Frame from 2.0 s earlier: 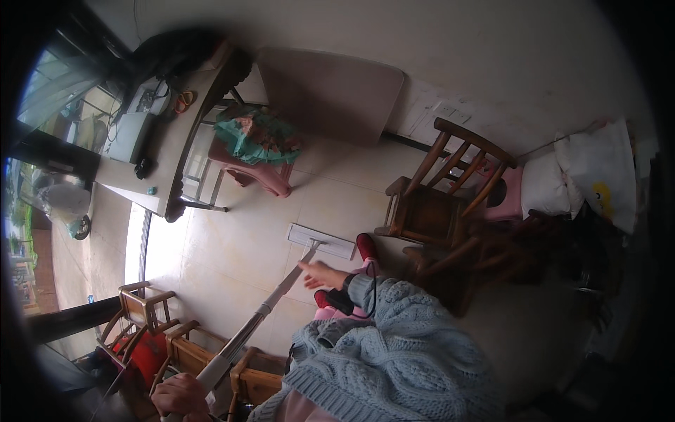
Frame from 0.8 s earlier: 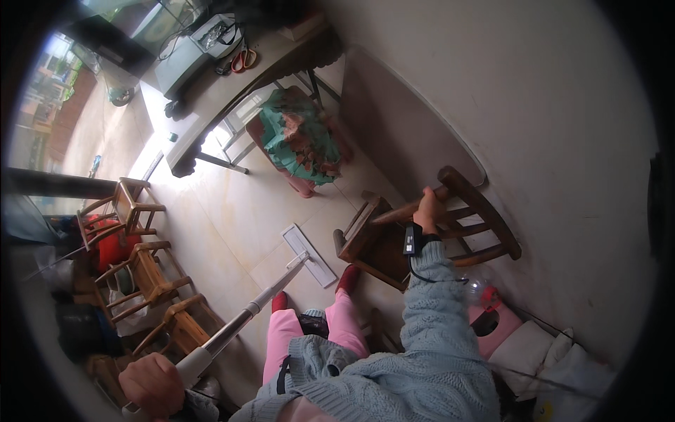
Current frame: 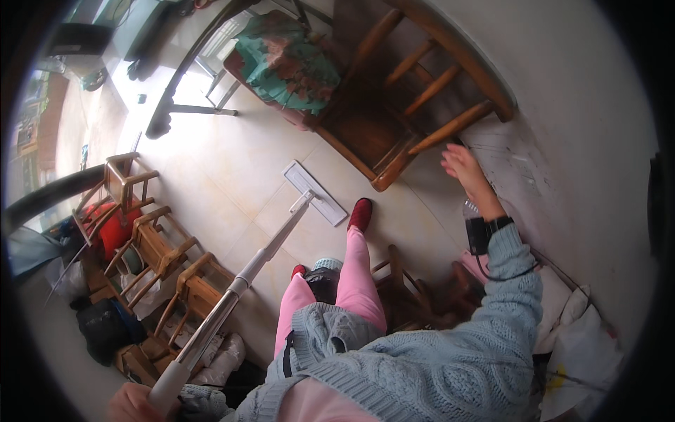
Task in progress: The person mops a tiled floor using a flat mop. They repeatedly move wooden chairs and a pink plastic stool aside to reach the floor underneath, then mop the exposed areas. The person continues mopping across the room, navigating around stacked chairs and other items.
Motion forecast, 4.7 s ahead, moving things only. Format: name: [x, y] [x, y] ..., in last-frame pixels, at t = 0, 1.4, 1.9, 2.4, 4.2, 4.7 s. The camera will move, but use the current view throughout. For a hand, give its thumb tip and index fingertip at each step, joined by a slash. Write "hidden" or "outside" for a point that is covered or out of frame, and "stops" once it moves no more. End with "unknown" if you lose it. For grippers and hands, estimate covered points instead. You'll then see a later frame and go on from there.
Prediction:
white flat mop with metal pole: [251, 272] [215, 350] [263, 375] [216, 383] [244, 355] [185, 322]
left hand: outside [116, 388]/[126, 391] [204, 409]/[203, 406] [194, 410]/[195, 408] [176, 407]/[181, 405] [145, 386]/[148, 388]
right hand: [449, 157]/[447, 147] [451, 313]/[466, 303] [448, 325]/[460, 317] [450, 317]/[467, 308] [267, 315]/[268, 315] [192, 299]/[196, 299]

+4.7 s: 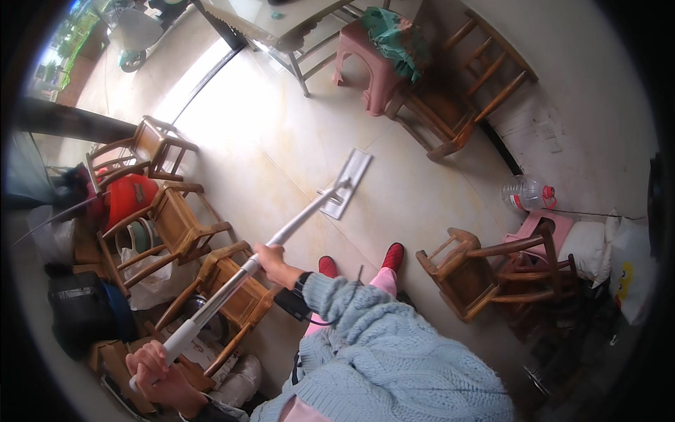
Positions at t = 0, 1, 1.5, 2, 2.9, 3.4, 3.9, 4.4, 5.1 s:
white flat mop with metal pole: [264, 251] [377, 267] [320, 239] [428, 259] [511, 255] [522, 208] [531, 250] [447, 302] [470, 275]
left hand: [145, 363]/[152, 372] [275, 335]/[275, 345] [191, 356]/[193, 364] [411, 387]/[378, 383] [571, 328]/[570, 329] [561, 286]/[563, 288] [570, 324]/[568, 325] outside outside
right hand: [258, 245]/[261, 250] [375, 245]/[374, 247] [309, 219]/[309, 225] [397, 232]/[396, 233] [463, 236]/[461, 240] [479, 185]/[477, 190] [491, 232]/[489, 239] [395, 262]/[383, 273] [538, 276]/[543, 267]

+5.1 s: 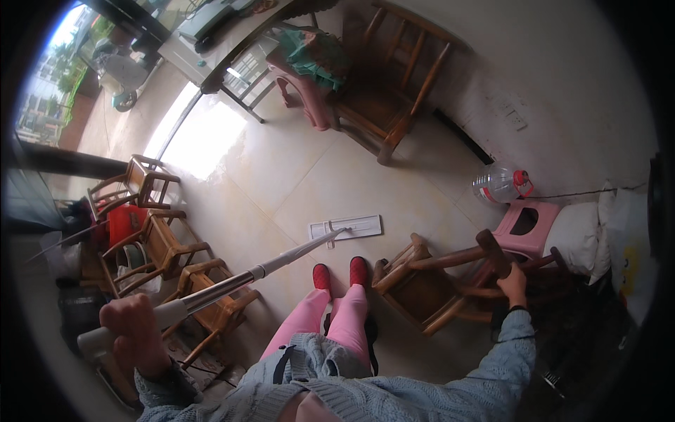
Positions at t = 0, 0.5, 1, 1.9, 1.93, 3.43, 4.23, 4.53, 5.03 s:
white flat mop with metal pole: [257, 272] [174, 276] [168, 298] [226, 319] [225, 319] [313, 411] [317, 387] [354, 396] [355, 399]
light brown wooden chair: [438, 285] [405, 279] [334, 190] [337, 142] [334, 143] [334, 152] stops
left hand: [121, 339]/[121, 327] [116, 324]/[123, 325] [136, 348]/[141, 349] [170, 407]/[179, 415] [172, 409]/[181, 416] outside outside outside outside
right hand: [500, 279]/[508, 268] [443, 306]/[455, 287] [364, 174]/[370, 155] [372, 81]/[366, 59] [370, 84]/[362, 62] [323, 374]/[327, 373] [326, 347]/[328, 347] [362, 360]/[364, 359] [361, 359]/[363, 361]

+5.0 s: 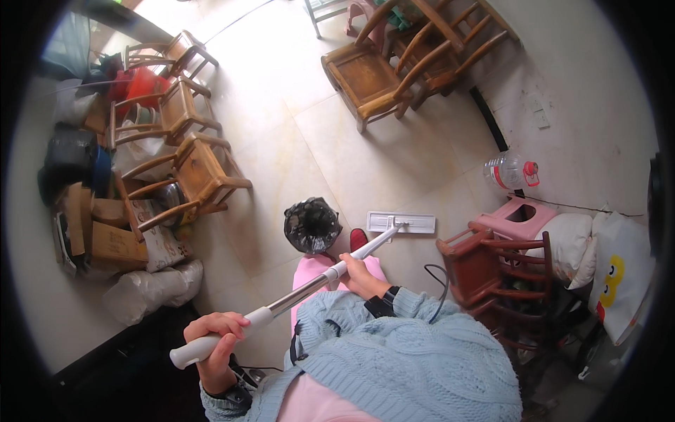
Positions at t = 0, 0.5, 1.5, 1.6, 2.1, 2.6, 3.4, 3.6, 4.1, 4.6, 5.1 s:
white flat mop with metal pole: [329, 275] [333, 260] [468, 192] [470, 217] [466, 232] [521, 202] [530, 156] [547, 171] [563, 202] [535, 186] [560, 173]
clear water jug with red cap: [510, 172] [510, 172] [510, 172] [510, 172] [510, 172] [510, 172] [485, 102] stops
left hand: [233, 337]/[232, 338] [215, 336]/[214, 322] [489, 225]/[470, 226] [500, 265]/[484, 262] [446, 310]/[443, 302] [556, 231]/[546, 230] [596, 179]/[575, 177] [609, 188]/[591, 189] [618, 223]/[610, 218] [568, 171]/[561, 170] [595, 172]/[599, 164]
right hand: [340, 254]/[341, 258] [340, 239]/[338, 241] [440, 177]/[438, 179] [440, 200]/[437, 201] [448, 202]/[446, 205] [493, 189]/[489, 191] [488, 138]/[484, 142] [508, 156]/[501, 158] [526, 187]/[521, 187] [508, 182]/[507, 184] [529, 183]/[526, 182]

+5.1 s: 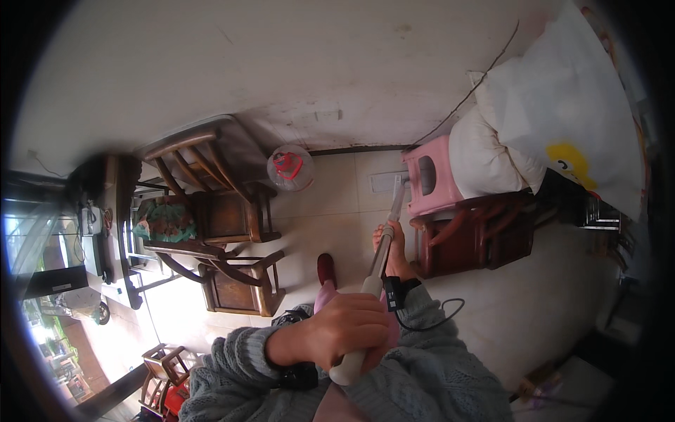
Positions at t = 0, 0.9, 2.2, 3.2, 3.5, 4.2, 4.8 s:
white flat mop with metal pole: [386, 237] [293, 248] [334, 257] [345, 259] [346, 268] [302, 293] [284, 266]
left hand: [379, 347]/[372, 344] [219, 371]/[203, 363] [251, 309]/[256, 309] [264, 318]/[267, 318] [267, 330]/[270, 331] [200, 368]/[202, 365] [157, 338]/[156, 329]
right hand: [388, 221]/[384, 229] [316, 233]/[315, 237] [322, 260]/[327, 266] [333, 257]/[337, 262] [352, 248]/[356, 254] [292, 290]/[293, 298] [314, 231]/[307, 235]

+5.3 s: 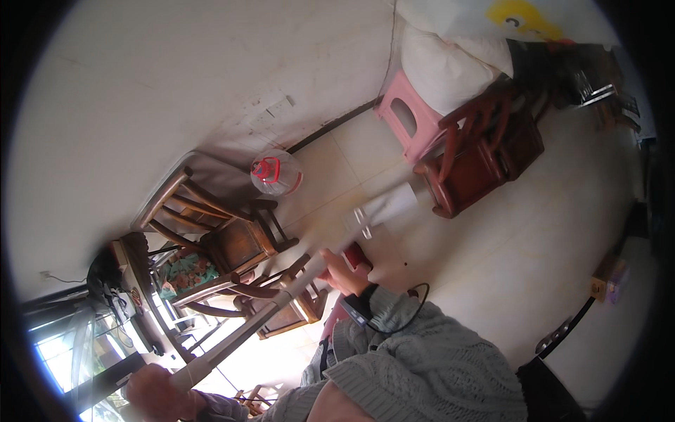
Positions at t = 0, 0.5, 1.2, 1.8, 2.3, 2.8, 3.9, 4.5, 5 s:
white flat mop with metal pole: [288, 294] [358, 298] [369, 373] [371, 238] [448, 267] [437, 266] [429, 226] [447, 264] [488, 371]
left hand: [152, 411]/[149, 401] outside outside [356, 412]/[333, 413] outside [513, 386]/[499, 401] [520, 324]/[518, 335] [530, 362]/[526, 370] outside
right hand: [321, 250]/[318, 253] [345, 250]/[344, 256] [358, 316]/[356, 317] [356, 210]/[356, 212] [407, 247]/[409, 249] [401, 236]/[401, 237] [392, 204]/[393, 208] [411, 242]/[412, 244] [452, 338]/[451, 337]

